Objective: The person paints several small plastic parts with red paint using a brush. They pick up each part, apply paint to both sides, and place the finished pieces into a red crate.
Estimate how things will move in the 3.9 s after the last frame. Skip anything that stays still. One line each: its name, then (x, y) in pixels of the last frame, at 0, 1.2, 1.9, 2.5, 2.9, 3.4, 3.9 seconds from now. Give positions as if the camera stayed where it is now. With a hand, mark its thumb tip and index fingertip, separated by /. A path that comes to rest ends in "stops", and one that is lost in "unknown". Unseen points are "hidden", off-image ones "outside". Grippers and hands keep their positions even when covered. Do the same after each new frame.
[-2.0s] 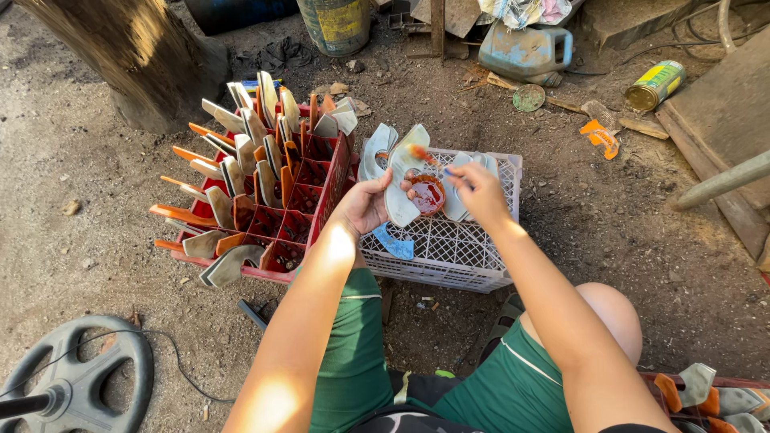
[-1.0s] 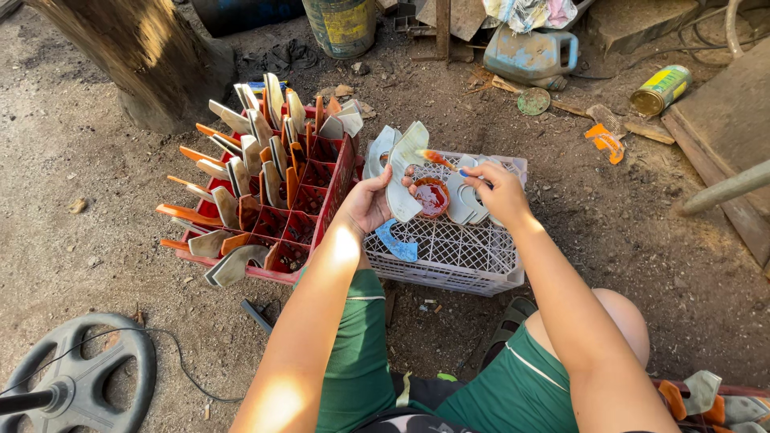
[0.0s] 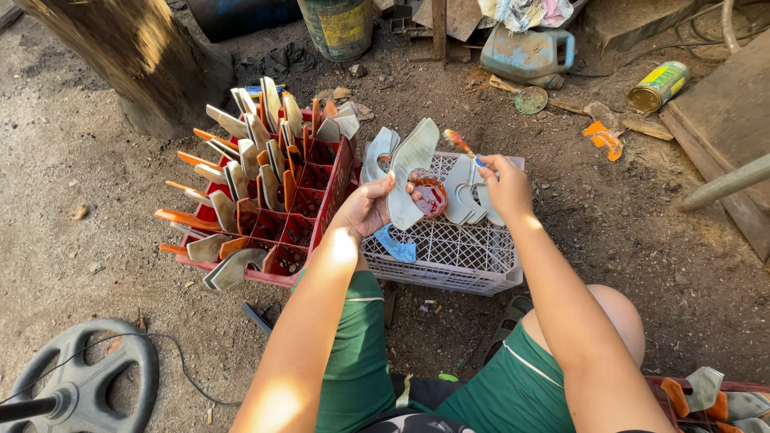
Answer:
pale gray curved plastic part: (405, 172) (402, 165) (395, 152) (408, 154) (410, 151) (446, 133) (417, 144)
paint-stained brush with blue and white handle: (475, 158) (428, 198) (471, 165) (471, 168) (482, 165) (509, 158) (482, 162)
left hand: (389, 172)/(411, 173) (398, 191)/(394, 169) (407, 178)/(394, 164) (412, 168)/(426, 160) (410, 179)/(416, 158) (440, 211)/(428, 161) (423, 176)/(437, 161)
right hand: (482, 169)/(483, 160) (440, 209)/(435, 195) (482, 170)/(456, 186) (442, 179)/(441, 189) (452, 174)/(448, 183) (485, 158)/(479, 169) (456, 174)/(449, 182)

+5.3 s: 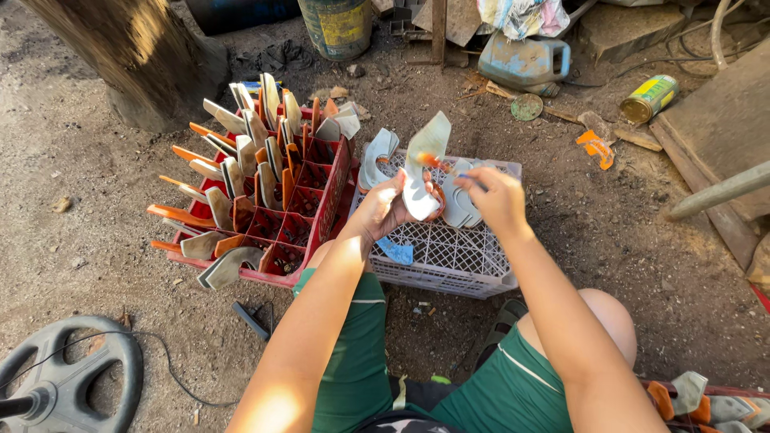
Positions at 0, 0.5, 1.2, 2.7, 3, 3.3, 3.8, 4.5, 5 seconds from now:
pale gray curved plastic part: (417, 166) (410, 151) (449, 179) (419, 187) (423, 189) (427, 191) (432, 193) (422, 185) (414, 190)
paint-stained brush with blue and white handle: (457, 173) (460, 171) (502, 151) (458, 191) (468, 189) (468, 188) (469, 186) (485, 175) (454, 187)
left hand: (400, 167)/(427, 175) (413, 169)/(431, 163) (421, 204)/(441, 169) (395, 200)/(400, 192) (395, 202)/(404, 191) (397, 204)/(405, 194) (397, 203)/(409, 194) (390, 201)/(405, 186) (387, 204)/(398, 196)
right hand: (462, 183)/(468, 176) (467, 177)/(439, 197) (483, 175)/(489, 183) (463, 206)/(460, 197) (470, 205)/(467, 198) (472, 201)/(470, 192) (478, 202)/(475, 192) (482, 193)/(481, 183) (471, 196)/(468, 189)

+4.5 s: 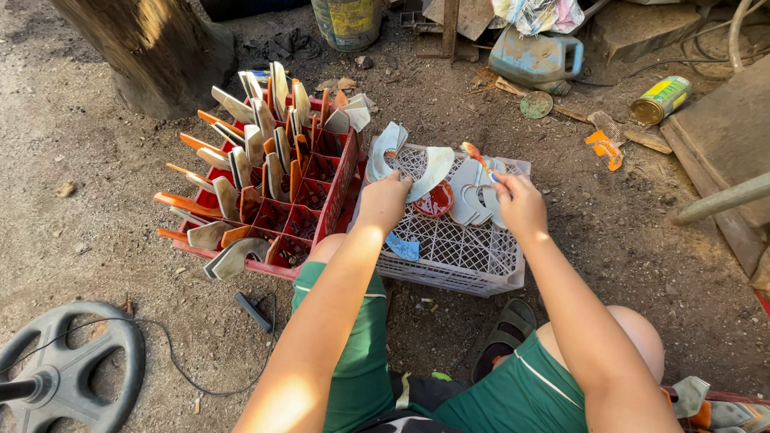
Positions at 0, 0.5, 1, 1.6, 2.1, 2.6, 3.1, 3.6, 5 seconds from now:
pale gray curved plastic part: (427, 180) (418, 185) (415, 184) (404, 228) (407, 223) (401, 217) (401, 217) (407, 218) (422, 223)
paint-stained brush with blue and white handle: (491, 172) (459, 183) (454, 204) (472, 212) (494, 156) (470, 184) (473, 213) (468, 191) (469, 193)
left hand: (394, 196)/(409, 181) (391, 199)/(402, 191) (423, 195)/(416, 184) (403, 231)/(419, 225) (398, 228)/(419, 217) (390, 226)/(414, 214) (392, 225)/(410, 215) (397, 225)/(422, 212) (415, 231)/(436, 221)
right hand: (487, 190)/(487, 180) (476, 193)/(473, 186) (461, 209)/(457, 205) (476, 214)/(470, 209) (499, 175)/(498, 160) (484, 188)/(466, 190) (480, 214)/(480, 213) (477, 204)/(469, 191) (476, 205)/(469, 194)

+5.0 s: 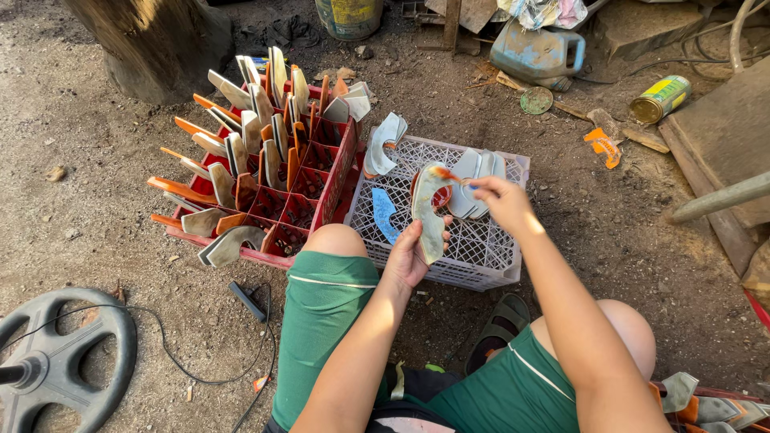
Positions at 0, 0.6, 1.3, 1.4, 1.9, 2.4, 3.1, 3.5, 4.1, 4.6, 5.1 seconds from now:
pale gray curved plastic part: (422, 212) (421, 214) (421, 210) (425, 212) (426, 215) (422, 210) (425, 208) (441, 174) (418, 170) (409, 148) (420, 160)
paint-stained brush with blue and white handle: (470, 184) (478, 186) (495, 176) (484, 182) (459, 211) (495, 179) (472, 194) (511, 152) (491, 158) (459, 176) (451, 201)
left hand: (415, 220)/(436, 211) (409, 221)/(430, 210) (409, 220)/(433, 209) (413, 220)/(436, 210) (414, 218)/(436, 211) (408, 218)/(431, 207) (417, 222)/(441, 205) (427, 209)/(421, 181) (386, 192)/(400, 169) (395, 195)/(394, 141) (408, 199)/(391, 133)
right hand: (477, 196)/(470, 185) (483, 196)/(479, 185) (501, 186)/(496, 174) (488, 193)/(483, 182) (479, 208)/(472, 199) (494, 192)/(491, 181) (484, 201)/(476, 187) (518, 163)/(518, 148) (493, 173)/(491, 159) (465, 181)/(464, 179) (449, 190)/(462, 178)

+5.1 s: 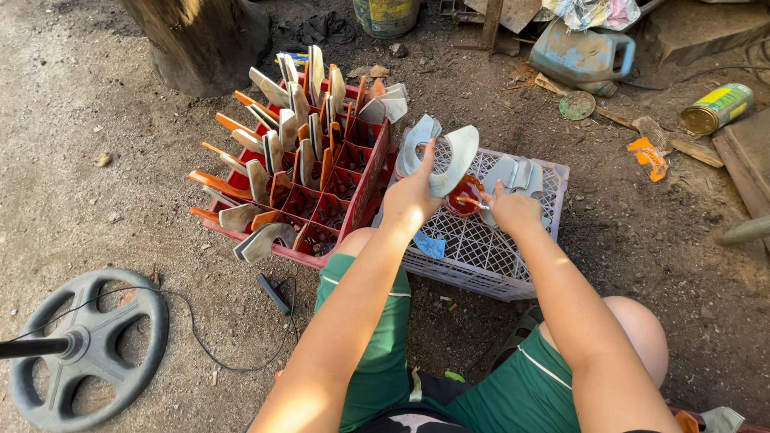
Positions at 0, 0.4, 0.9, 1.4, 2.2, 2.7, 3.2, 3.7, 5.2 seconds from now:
pale gray curved plastic part: (458, 165) (438, 161) (384, 173) (322, 200) (299, 194) (290, 196) (283, 201) (280, 201) (293, 197)
paint-stained brush with blue and white handle: (485, 206) (482, 207) (469, 219) (469, 219) (469, 219) (469, 219) (469, 219) (469, 219) (489, 204)
blue curved plastic part: (425, 243) (425, 243) (425, 243) (425, 243) (425, 243) (425, 243) hidden hidden (438, 227)
left hand: (443, 204)/(429, 137) (450, 180)/(435, 162) (386, 178)/(391, 167) (314, 202)/(331, 183) (290, 196)/(314, 175) (322, 230)/(333, 220) (334, 248)/(335, 236) (336, 247)/(337, 236) (425, 233)/(393, 219)
right hand: (484, 196)/(498, 183) (485, 173)/(494, 168) (430, 189)/(427, 184) (350, 193)/(353, 185) (307, 166)/(316, 161) (284, 181)/(293, 174) (274, 192)/(286, 177) (269, 181)/(280, 179) (493, 209)/(497, 206)

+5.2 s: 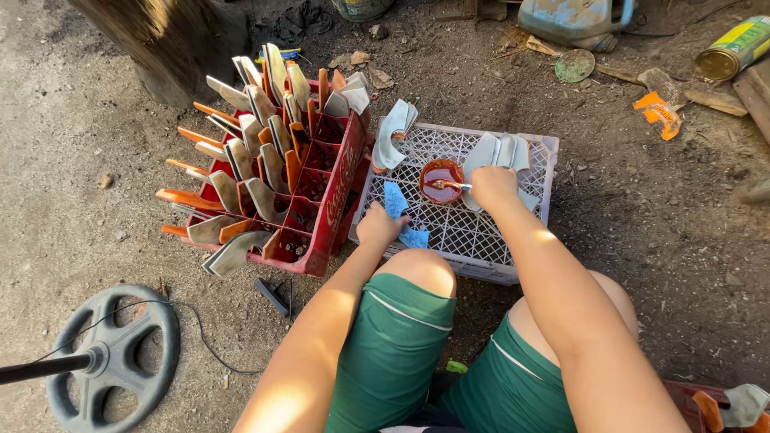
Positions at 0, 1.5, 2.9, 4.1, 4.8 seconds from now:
paint-stained brush with blue and white handle: (469, 186) (477, 180) (481, 192) (473, 159) (469, 151)
blue curved plastic part: (398, 219) (403, 154) (400, 145) (407, 146) (413, 141)
left hand: (408, 222)/(376, 210) (398, 139)/(406, 137) (392, 140)/(387, 143) (389, 141)/(391, 146) (393, 140)/(402, 150)
right hand: (475, 191)/(479, 188) (482, 188)/(484, 174) (484, 197)/(484, 192) (480, 168)/(478, 160) (465, 171)/(468, 160)

